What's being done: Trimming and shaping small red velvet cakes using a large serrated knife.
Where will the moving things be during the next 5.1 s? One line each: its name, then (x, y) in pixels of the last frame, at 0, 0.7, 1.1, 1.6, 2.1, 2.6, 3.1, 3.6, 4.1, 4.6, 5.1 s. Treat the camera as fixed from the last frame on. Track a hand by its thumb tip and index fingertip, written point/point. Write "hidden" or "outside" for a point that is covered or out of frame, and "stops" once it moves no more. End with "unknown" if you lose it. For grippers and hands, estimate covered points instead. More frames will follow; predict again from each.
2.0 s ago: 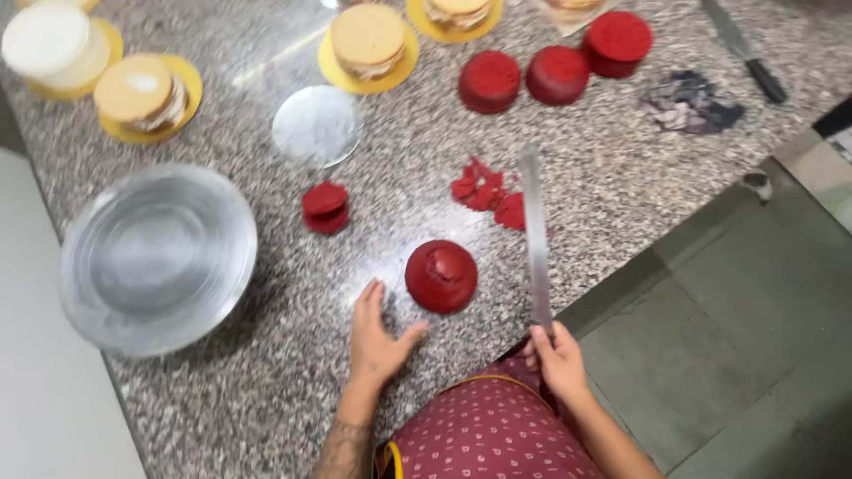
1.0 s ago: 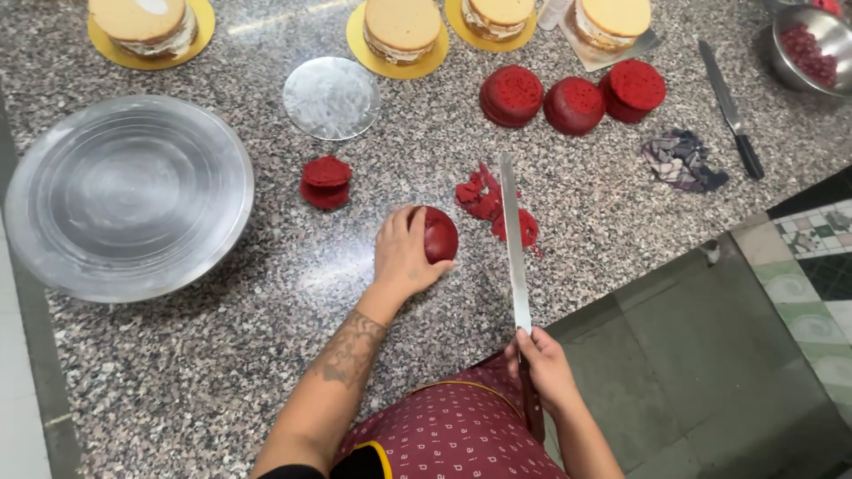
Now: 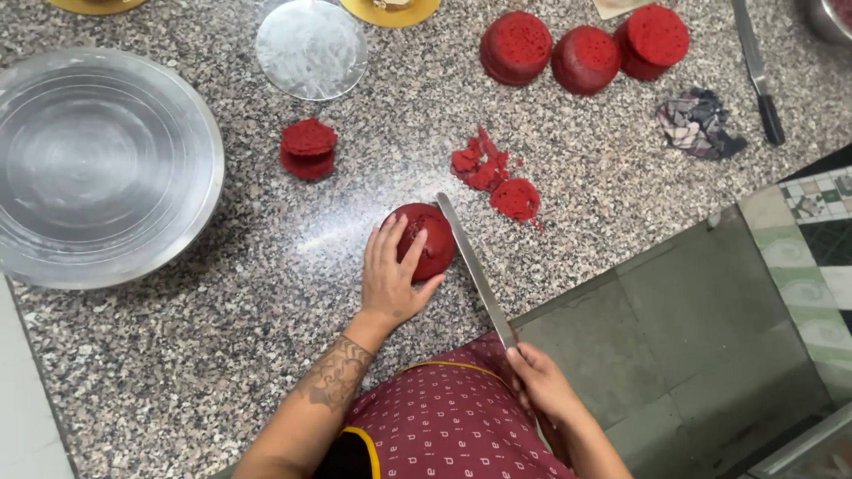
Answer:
long serrated knife with wooden handle: (494, 306) (485, 305) (473, 293) (459, 271) (460, 269) (461, 274) (476, 290) (481, 295) (480, 303) (476, 309) (443, 283)
left hand: (442, 275)/(422, 228) (441, 277)/(424, 230) (440, 277)/(422, 229) (441, 279)/(420, 228) (446, 283)/(388, 223) (446, 280)/(387, 242) stops
right hand: (511, 351)/(510, 366) (501, 347)/(499, 361) (489, 330)/(493, 347) (475, 309)/(481, 325) (477, 308)/(492, 315) (478, 318)/(496, 325) (494, 332)/(515, 335) (500, 339)/(523, 345) (498, 347)/(520, 353) (493, 355)/(512, 362) (458, 316)/(477, 323)

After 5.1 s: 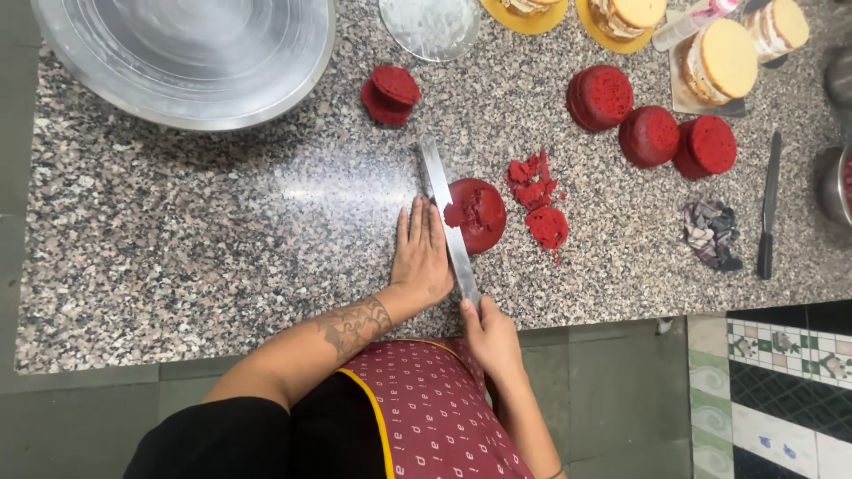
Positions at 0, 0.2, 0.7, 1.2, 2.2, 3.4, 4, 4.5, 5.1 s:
long serrated knife with wooden handle: (462, 266) (459, 265) (514, 276) (526, 287) (496, 291) (499, 288) (493, 277) (484, 273) (533, 279)
dark red cake crust slice: (466, 210) (466, 210) (467, 203) (359, 189) (336, 188) stops
left hand: (456, 256)/(428, 206) (462, 260)/(432, 205) (487, 220)/(471, 184) (361, 197)/(352, 175) (482, 275)/(481, 207) (475, 266)/(477, 212) (475, 267)/(481, 210) (472, 254)/(466, 199) (489, 224)/(484, 211)
right hand: (466, 301)/(478, 315) (468, 312)/(468, 328) (510, 333)/(499, 343) (518, 335)/(509, 346) (492, 333)/(488, 348) (499, 315)/(493, 332) (496, 309)/(491, 325) (491, 321)/(486, 333) (525, 331)/(510, 338)

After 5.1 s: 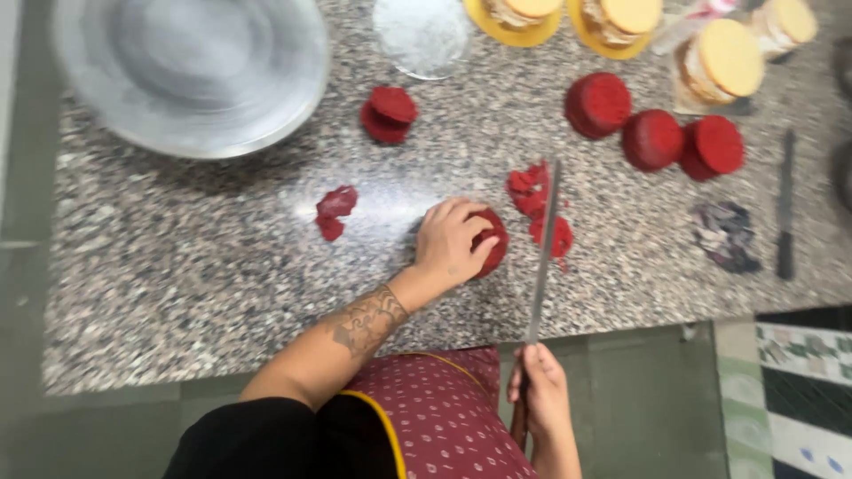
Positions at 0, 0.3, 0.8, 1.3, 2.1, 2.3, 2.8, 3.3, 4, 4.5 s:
long serrated knife with wooden handle: (539, 295) (528, 292) (517, 298) (517, 295) (518, 301) (516, 295) (519, 299) (519, 299) (504, 300) (500, 329)
domed red velvet cake: (473, 241) (467, 243) (467, 243) (467, 243) (467, 243) (467, 243) (467, 243) (467, 243) (461, 223) (458, 226)
left hand: (492, 241)/(487, 228) (351, 195)/(349, 213) (336, 205)/(326, 219) (339, 207)/(313, 220) (341, 218)/(328, 225) (336, 208)/(335, 202) (351, 201)/(334, 193) (366, 194)/(352, 192) (458, 267)/(455, 183) (468, 272)/(455, 205)
right hand: (532, 348)/(517, 355) (523, 346)/(510, 355) (514, 349)/(501, 356) (512, 348)/(499, 356) (513, 348)/(501, 357) (509, 348)/(498, 357) (513, 349)/(502, 356) (512, 349)/(502, 356) (502, 345)/(496, 357) (498, 364)/(497, 381)

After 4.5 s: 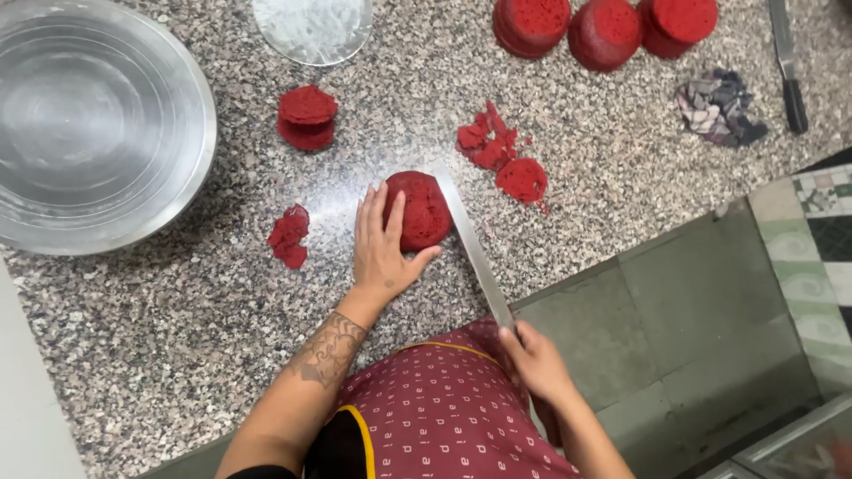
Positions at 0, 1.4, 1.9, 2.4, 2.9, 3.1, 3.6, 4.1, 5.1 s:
long serrated knife with wooden handle: (497, 295) (471, 258) (427, 281) (452, 271) (462, 274) (465, 269) (516, 253) (498, 271) (485, 282)
domed red velvet cake: (415, 210) (411, 211) (405, 216) (405, 216) (405, 216) (405, 216) (405, 216) (395, 220) (399, 206)
left hand: (440, 253)/(400, 192) (436, 252)/(380, 190) (352, 227)/(356, 216) (273, 219)/(271, 207) (301, 225)/(281, 213) (311, 233)/(274, 205) (405, 248)/(332, 189) (384, 267)/(411, 193) (429, 242)/(396, 195)
right hand: (503, 331)/(507, 347) (483, 298)/(483, 313) (464, 325)/(472, 319) (480, 328)/(487, 326) (486, 330)/(490, 326) (489, 328)/(490, 325) (521, 308)/(515, 313) (509, 328)/(502, 331) (500, 330)/(501, 345)

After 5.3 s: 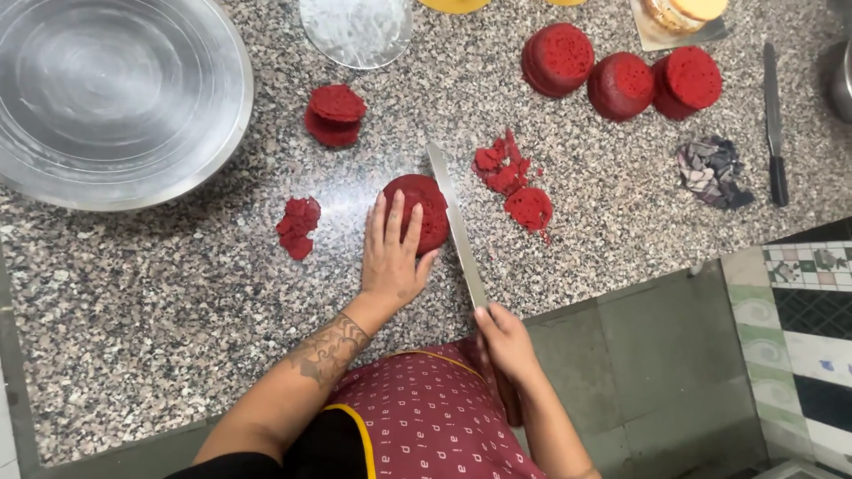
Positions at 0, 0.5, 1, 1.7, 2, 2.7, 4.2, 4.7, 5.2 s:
long serrated knife with wooden handle: (473, 277) (469, 285) (469, 295) (448, 266) (444, 273) (518, 274) (517, 298) (472, 285) (474, 303)
domed red velvet cake: (413, 213) (409, 216) (414, 216) (418, 215) (419, 214) (419, 214) (415, 216) (415, 230) (412, 228)
thin red cake shaving: hidden hidden (433, 201) (413, 190) (381, 194) (305, 203) (300, 222) stops
left hand: (435, 253)/(418, 205) (435, 254)/(417, 205) (433, 255)/(417, 206) (432, 258)/(402, 201) (391, 216)/(391, 189) (299, 201)/(292, 195) (450, 249)/(399, 182) (435, 272)/(404, 205) (436, 266)/(412, 212)
right hand: (479, 313)/(478, 328) (478, 322)/(473, 333) (482, 334)/(480, 350) (463, 303)/(465, 319) (469, 324)/(466, 333) (518, 325)/(503, 327) (513, 350)/(499, 350) (480, 327)/(478, 338) (483, 345)/(480, 359)

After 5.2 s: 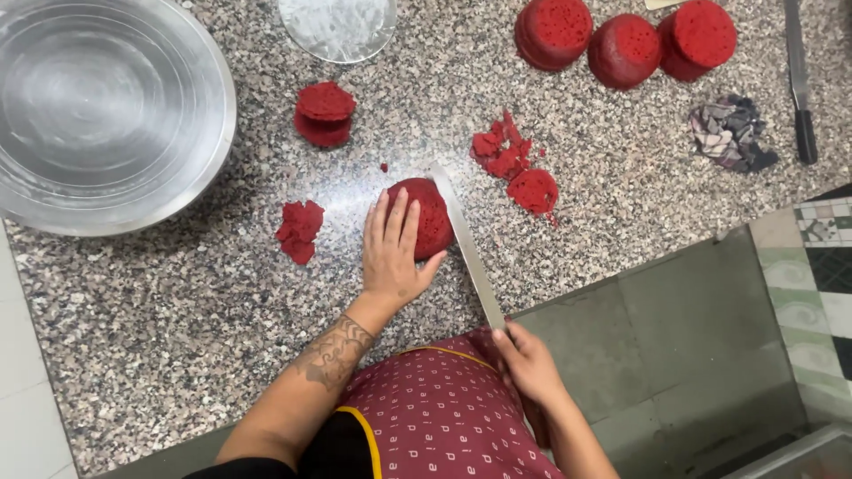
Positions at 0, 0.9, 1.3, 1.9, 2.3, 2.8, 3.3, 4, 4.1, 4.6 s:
long serrated knife with wooden handle: (486, 290) (465, 252) (469, 269) (502, 262) (494, 270) (494, 271) (499, 265) (498, 270) (486, 263) (485, 248)
domed red velvet cake: (415, 218) (420, 218) (422, 219) (417, 223) (417, 223) (417, 223) (417, 223) (412, 199) stops
thin red cake shaving: hidden (427, 198) (410, 215) (333, 194) (296, 214) (294, 220) (304, 215) stops
left hand: (444, 256)/(414, 202) (442, 255)/(413, 199) (425, 242)/(401, 200) (342, 194)/(335, 189) (274, 212)/(274, 211) (290, 224)/(270, 208) (310, 231)/(295, 213) (411, 246)/(413, 176) (414, 251)/(404, 175) (438, 237)/(400, 180)
right hand: (497, 333)/(495, 346) (479, 289)/(480, 304) (490, 318)/(489, 333) (512, 314)/(505, 321) (504, 320)/(496, 324) (504, 322)/(498, 328) (508, 319)/(499, 324) (508, 322)/(502, 324) (497, 312)/(495, 321) (499, 289)/(507, 306)

